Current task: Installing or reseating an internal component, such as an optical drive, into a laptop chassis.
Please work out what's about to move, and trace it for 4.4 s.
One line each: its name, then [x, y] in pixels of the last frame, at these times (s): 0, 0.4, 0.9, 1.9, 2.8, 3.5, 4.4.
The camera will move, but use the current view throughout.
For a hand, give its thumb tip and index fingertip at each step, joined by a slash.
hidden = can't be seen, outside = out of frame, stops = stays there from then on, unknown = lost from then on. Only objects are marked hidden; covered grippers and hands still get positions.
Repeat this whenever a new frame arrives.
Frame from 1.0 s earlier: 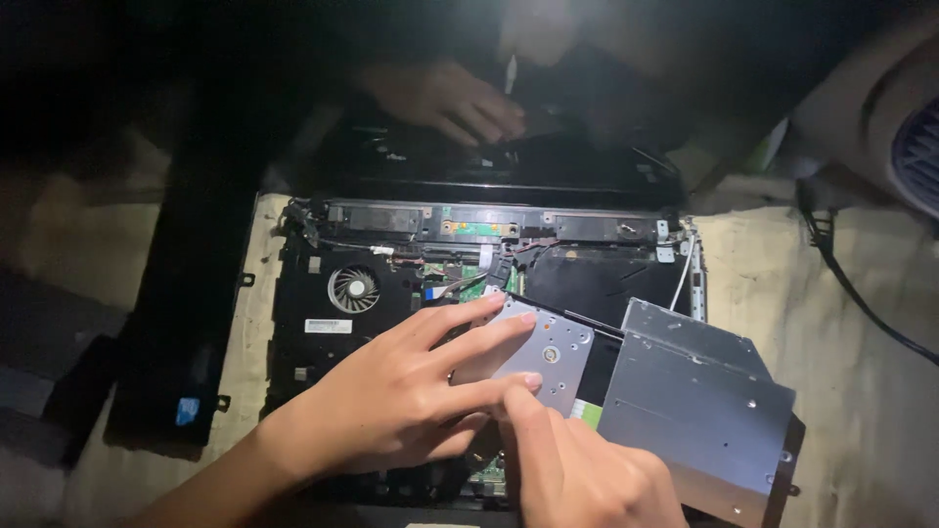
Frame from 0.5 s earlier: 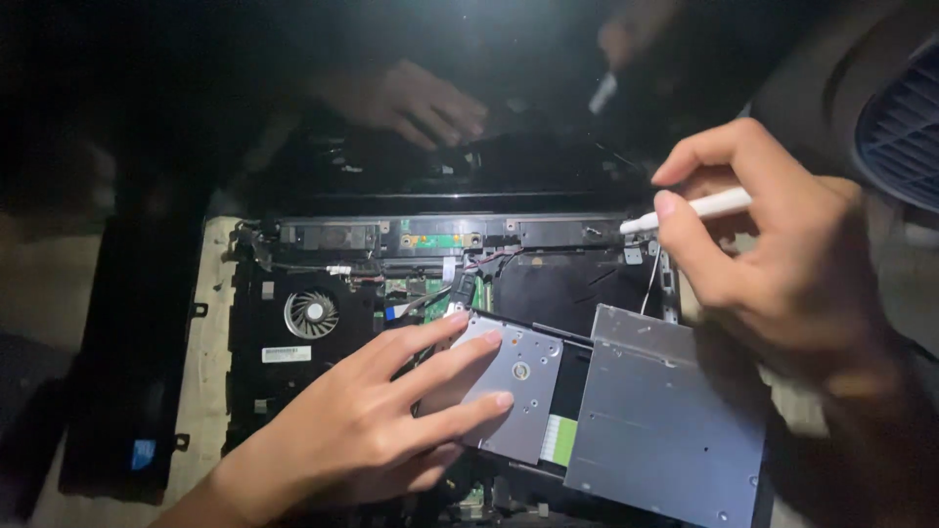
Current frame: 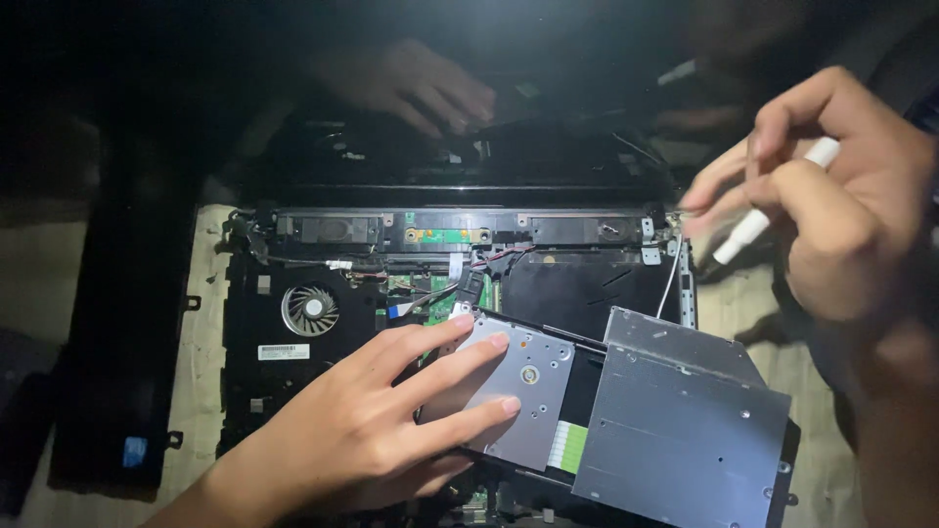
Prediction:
small white screwdriver: [772, 205] [705, 224] [707, 223] [712, 223] [818, 203] [666, 239] [534, 502]
left hand: [469, 445]/[502, 405] [466, 445]/[505, 403] [467, 447]/[504, 403] [434, 415]/[448, 323] [444, 424]/[458, 332] [446, 427]/[460, 335] outside
right hand: [751, 187]/[746, 161] [639, 243]/[638, 228] [620, 236]/[623, 233] [643, 232]/[645, 223] [757, 190]/[729, 172] [621, 241]/[625, 235] [463, 517]/[486, 521]

